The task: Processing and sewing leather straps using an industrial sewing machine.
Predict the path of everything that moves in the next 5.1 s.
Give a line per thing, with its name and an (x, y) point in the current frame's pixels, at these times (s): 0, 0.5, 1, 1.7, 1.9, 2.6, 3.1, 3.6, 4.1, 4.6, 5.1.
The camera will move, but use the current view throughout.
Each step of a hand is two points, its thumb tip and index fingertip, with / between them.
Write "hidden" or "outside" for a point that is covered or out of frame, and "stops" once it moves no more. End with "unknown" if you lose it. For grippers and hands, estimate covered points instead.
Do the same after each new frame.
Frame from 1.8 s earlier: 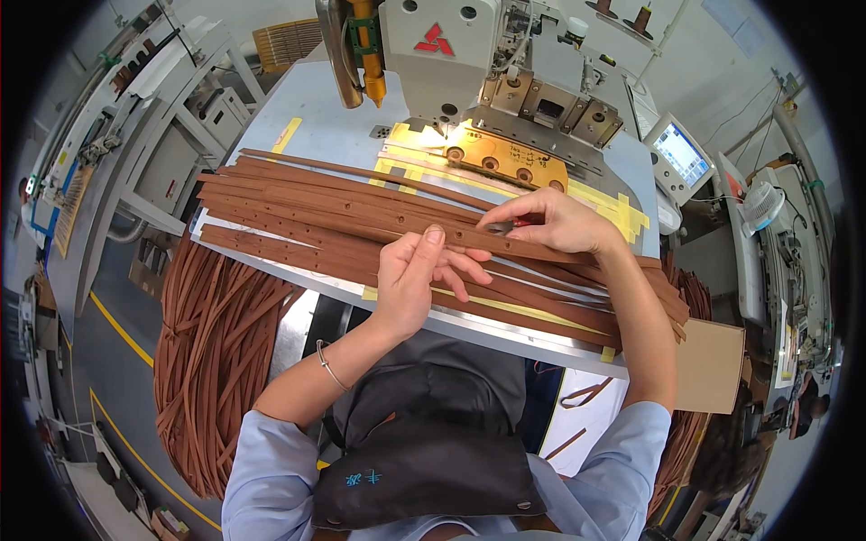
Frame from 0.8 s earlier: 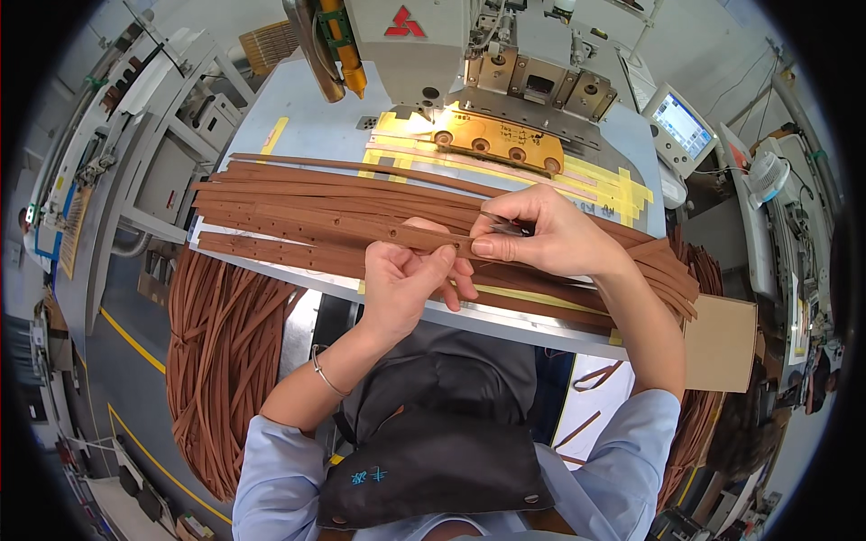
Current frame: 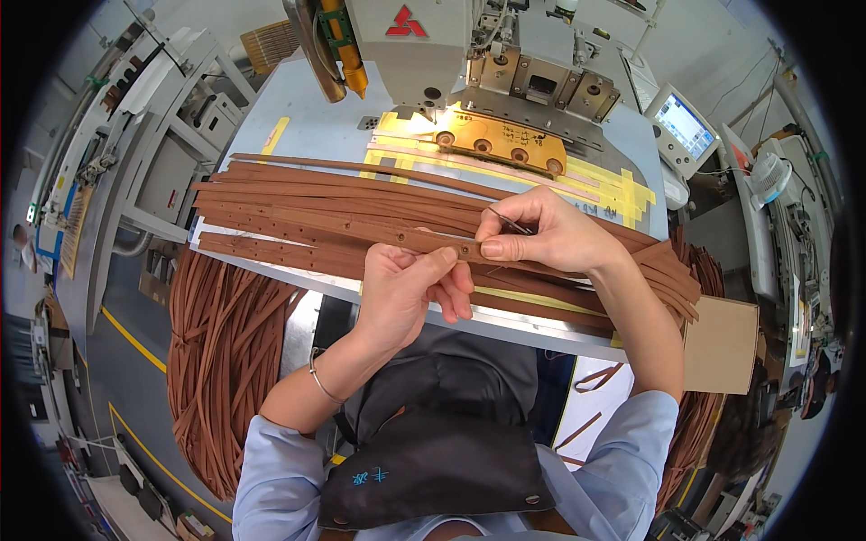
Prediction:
brown leather strap with stitched eyelets: (460, 248) (459, 248) (465, 248) (451, 240) (455, 236) (456, 259) (356, 240) (374, 243) (388, 244) stops
plain brown leather strap: (401, 172) (401, 172) (401, 172) (401, 172) (401, 172) (401, 172) (416, 177) (508, 181) (550, 182) (557, 180) (564, 184)
metal thread snips: (513, 225) (510, 229) (516, 227) (533, 224) (547, 226) (538, 242) (513, 186) (597, 199) (630, 206) (625, 198) (630, 203)
left hand: (448, 244)/(462, 276) (458, 251)/(457, 255) (457, 251)/(464, 242) (453, 243)/(454, 268) (458, 239)/(459, 264) (315, 196)/(347, 220) (246, 203)/(255, 214) (376, 181)/(386, 161) (402, 189)/(406, 156) (415, 192)/(419, 146) (413, 189)/(419, 146)
right hand: (481, 256)/(482, 254) (479, 262)/(484, 254) (484, 260)/(486, 255) (504, 255)/(508, 242) (517, 258)/(520, 245) (509, 274)/(507, 263) (503, 196)/(504, 180) (587, 210)/(590, 190) (625, 212)/(622, 192) (622, 202)/(620, 185) (624, 211)/(625, 189)

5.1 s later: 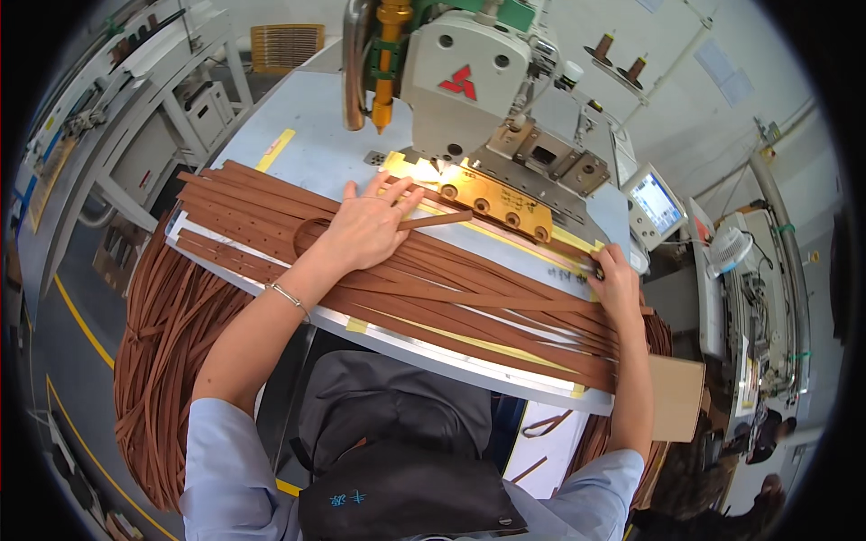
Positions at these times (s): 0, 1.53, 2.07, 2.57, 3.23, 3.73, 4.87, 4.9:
brown leather strap with stitched eyelets: (372, 284) (389, 295) (359, 300) (227, 441) (291, 404) (305, 371) (315, 387) (314, 386)
plain brown leather strap: (541, 248) (550, 250) (546, 229) stops
metal thread snips: (597, 270) (566, 280) (589, 338) (548, 305) (543, 291) (525, 283) hidden hidden
left hand: (403, 231)/(417, 191) (386, 226)/(401, 188) (263, 242)/(267, 223) (197, 365)/(194, 370) (387, 262)/(396, 240) (388, 292)/(416, 271) (345, 259)/(364, 236) (343, 259)/(363, 237)
right hand: (591, 277)/(595, 258) (576, 288)/(574, 264) (603, 336)/(590, 316) (541, 312)/(549, 281) (531, 294)/(537, 274) (514, 295)/(520, 275) (469, 262)/(475, 250) (469, 263)/(474, 249)

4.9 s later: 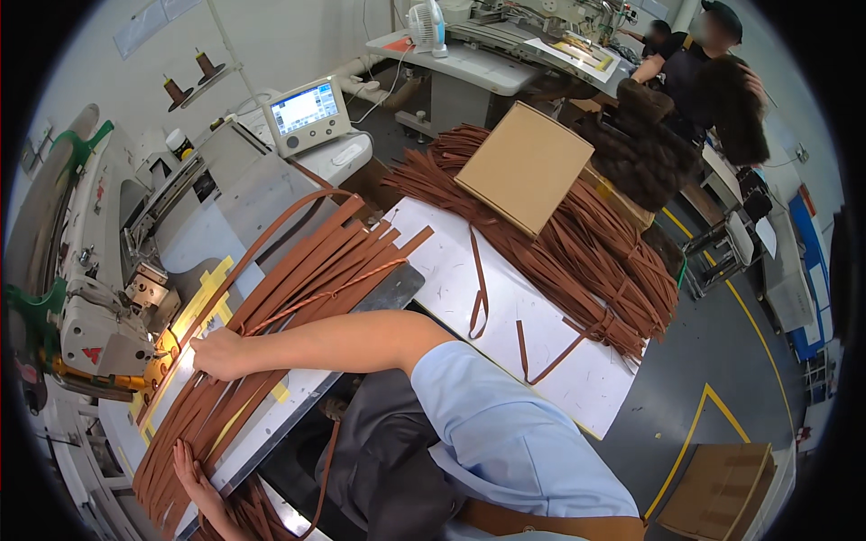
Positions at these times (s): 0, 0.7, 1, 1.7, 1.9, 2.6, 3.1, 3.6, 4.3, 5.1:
brown leather strap with stitched eyelets: (277, 530) (277, 540) outside hidden hidden hidden hidden outside outside outside
metal thread snips: hidden hidden hidden hidden hidden hidden hidden (222, 368) (252, 327) (206, 340)
left hand: (192, 463)/(183, 442) (181, 468)/(172, 450) (178, 468)/(167, 451) (176, 469)/(166, 453) (172, 472)/(161, 456) (171, 474)/(158, 458) (172, 474)/(160, 459) (204, 465)/(193, 439) (227, 449)/(211, 423) (231, 449)/(215, 421)
right hand: (214, 382)/(210, 369) (199, 395)/(198, 380) (197, 392)/(198, 383) (196, 390)/(197, 383) (193, 393)/(193, 388) (194, 399)/(192, 394) (194, 398)/(192, 392) (229, 370)/(218, 368) (256, 345)/(236, 335) (209, 338)/(190, 345)

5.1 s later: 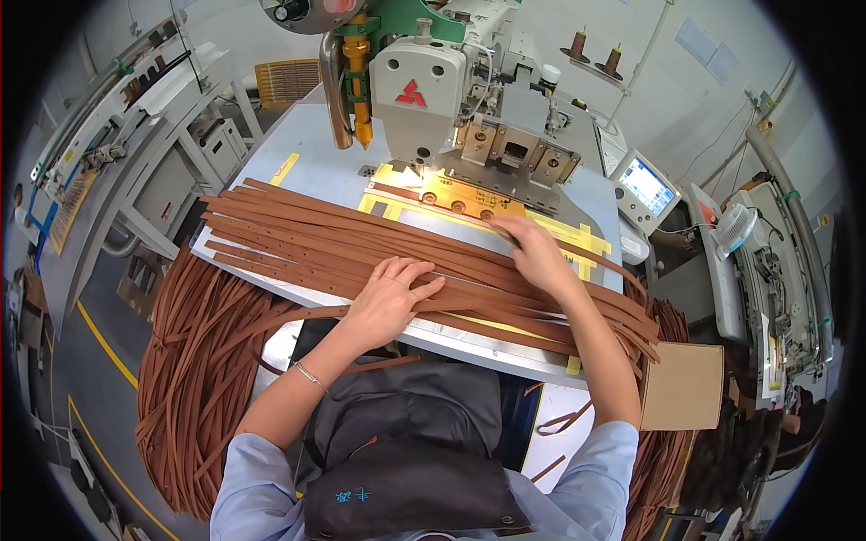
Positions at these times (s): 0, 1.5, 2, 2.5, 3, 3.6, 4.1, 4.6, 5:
brown leather strap with stitched eyelets: (257, 345) (258, 351) (261, 345) (262, 344) (263, 344) (262, 342) (258, 339) (258, 329) (258, 316)
metal thread snips: (511, 239) hidden hidden hidden hidden hidden hidden (543, 267) (539, 281)
left hand: (413, 305)/(438, 280) (411, 291)/(439, 269) (413, 292)/(438, 270) (415, 291)/(438, 270) (414, 290)/(437, 267) (414, 291)/(436, 268) (413, 290)/(436, 267) (425, 308)/(442, 274) (397, 295)/(422, 267)
right hand: (516, 242)/(494, 221) (488, 206)/(482, 192) (486, 206)/(482, 193) (489, 207)/(481, 191) (488, 207)/(479, 189) (488, 208)/(481, 190) (485, 207)/(479, 190) (539, 265)/(528, 240) (525, 288)/(523, 253)

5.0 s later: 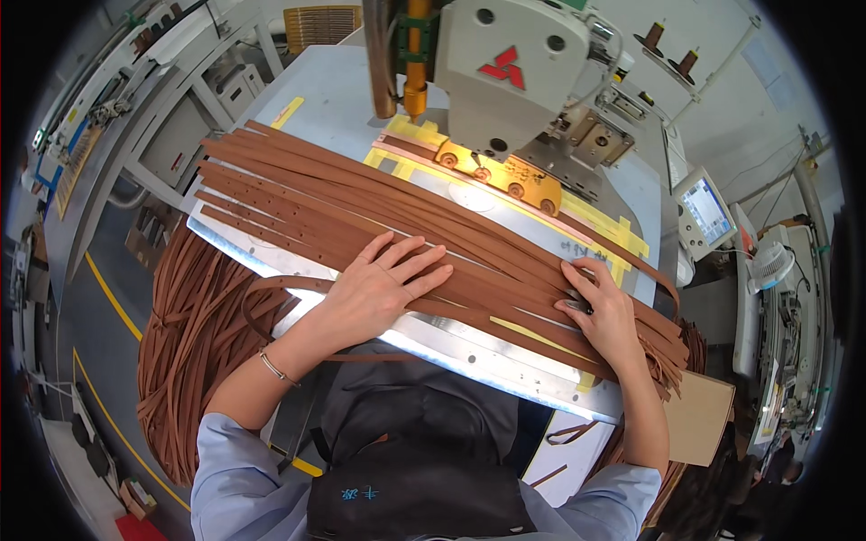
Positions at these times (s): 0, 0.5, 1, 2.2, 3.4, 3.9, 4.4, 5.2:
brown leather strap with stitched eyelets: (248, 314) (240, 329) (234, 302) (239, 291) (238, 285) (239, 284) (254, 316) (255, 317)
metal thread snips: (578, 303) (536, 281) (506, 259) (478, 259) (472, 259) (473, 260) (462, 250) (463, 250)
left hand: (412, 298)/(447, 269) (413, 302)/(440, 278) (378, 270)/(416, 248) (367, 261)/(396, 233) (362, 256)/(392, 236) (366, 257)/(392, 238) (369, 253)/(390, 231) (371, 252)/(391, 229)
right hand: (560, 307)/(566, 267) (523, 284)/(523, 245) (498, 262)/(495, 226) (473, 265)/(477, 220) (471, 268)/(470, 218) (472, 269)/(470, 218) (459, 257)/(463, 211) (458, 253)/(464, 212)

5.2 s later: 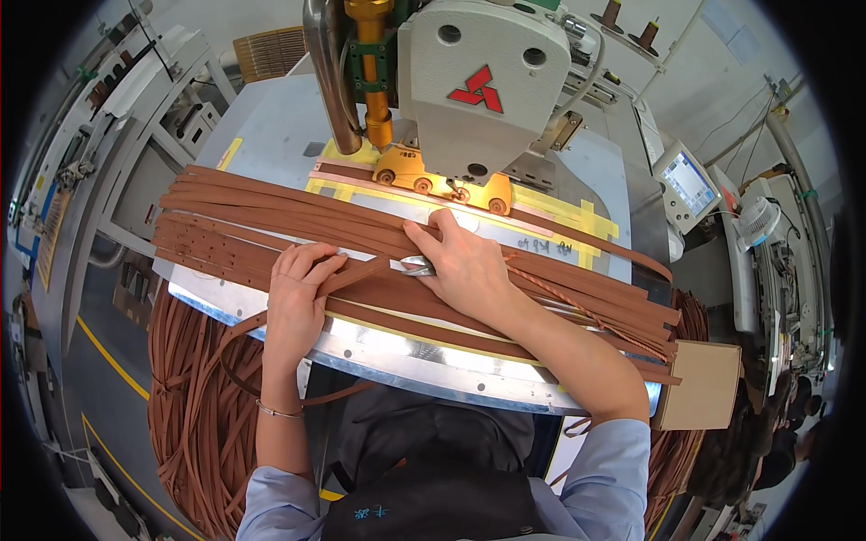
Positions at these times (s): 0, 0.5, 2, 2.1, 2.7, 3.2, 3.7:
brown leather strap with stitched eyelets: (222, 365) (222, 364) (227, 363) (227, 362) (226, 360) (254, 382) (272, 381)
left hand: (324, 284)/(339, 257) (323, 283)/(337, 259) (321, 283)/(336, 257) (321, 283)/(335, 257) (320, 285)/(334, 259) (310, 256)/(314, 214) unknown

